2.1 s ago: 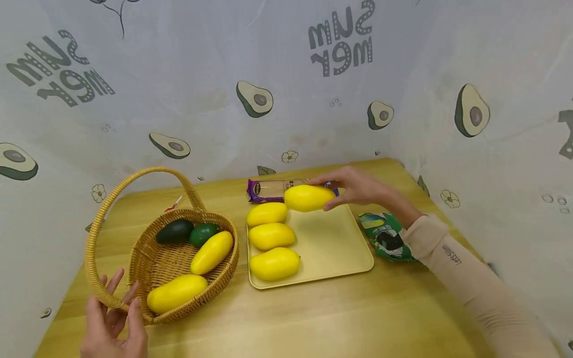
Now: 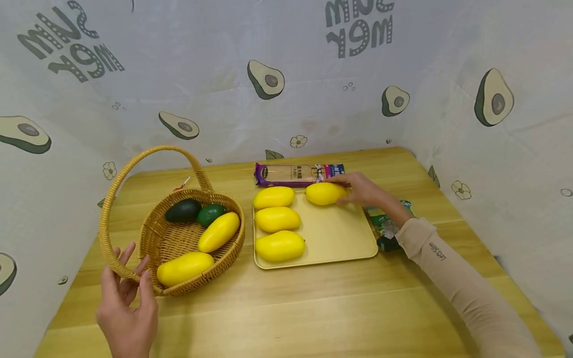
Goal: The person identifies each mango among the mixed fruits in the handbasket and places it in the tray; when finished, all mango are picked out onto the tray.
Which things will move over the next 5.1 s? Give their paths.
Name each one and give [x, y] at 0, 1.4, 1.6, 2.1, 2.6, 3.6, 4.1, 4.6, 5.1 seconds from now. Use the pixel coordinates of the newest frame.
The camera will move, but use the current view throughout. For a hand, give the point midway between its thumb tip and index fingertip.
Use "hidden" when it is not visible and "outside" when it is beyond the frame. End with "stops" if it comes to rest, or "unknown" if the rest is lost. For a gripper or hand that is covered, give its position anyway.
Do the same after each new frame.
yellow mango: [219, 232] [219, 232] [219, 232] [214, 231] [174, 239] [177, 232] [179, 233] [180, 237] [178, 227]
right hand: [342, 193] [297, 185] [273, 201] [232, 229] [202, 246] [178, 224] [180, 227] [182, 236] [183, 225]

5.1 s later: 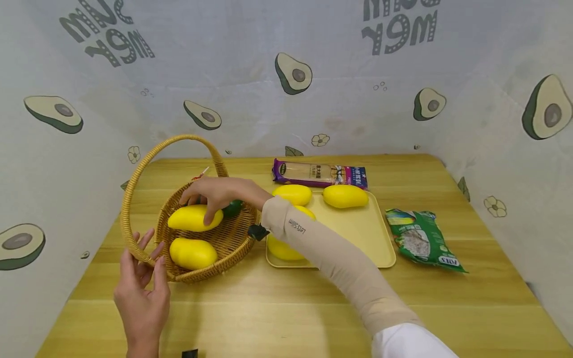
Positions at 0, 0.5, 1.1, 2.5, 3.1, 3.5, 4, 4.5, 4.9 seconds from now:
yellow mango: [195, 218] [219, 209] [275, 215] [346, 217] [348, 218] stops
right hand: [199, 216] [229, 209] [290, 216] [364, 216] [366, 218] [365, 218] [368, 217] [372, 216] [373, 217]

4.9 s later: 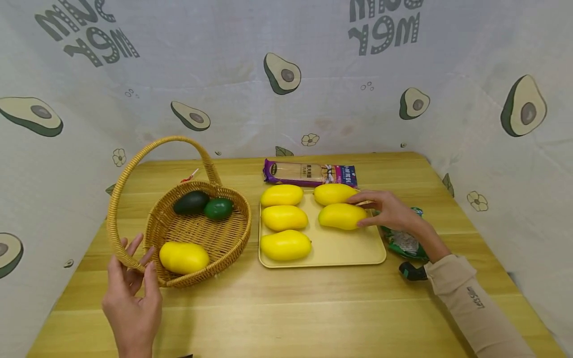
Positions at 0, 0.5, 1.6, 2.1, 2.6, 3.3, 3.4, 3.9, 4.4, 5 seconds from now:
yellow mango: [184, 258] [184, 258] [184, 244] [192, 227] [191, 228] [190, 231] [190, 232] [191, 231] [191, 226] [274, 215]
right hand: [363, 214] [363, 214] [187, 248] [191, 226] [188, 230] [196, 229] [195, 229] [196, 229] [200, 225] [290, 217]

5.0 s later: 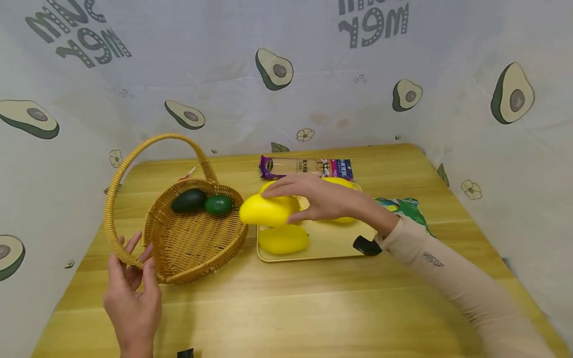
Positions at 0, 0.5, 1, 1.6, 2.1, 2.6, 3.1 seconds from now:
yellow mango: [269, 210] [323, 213] [338, 225] [344, 235] stops
right hand: [285, 211] [342, 215] [358, 226] [367, 232] stops

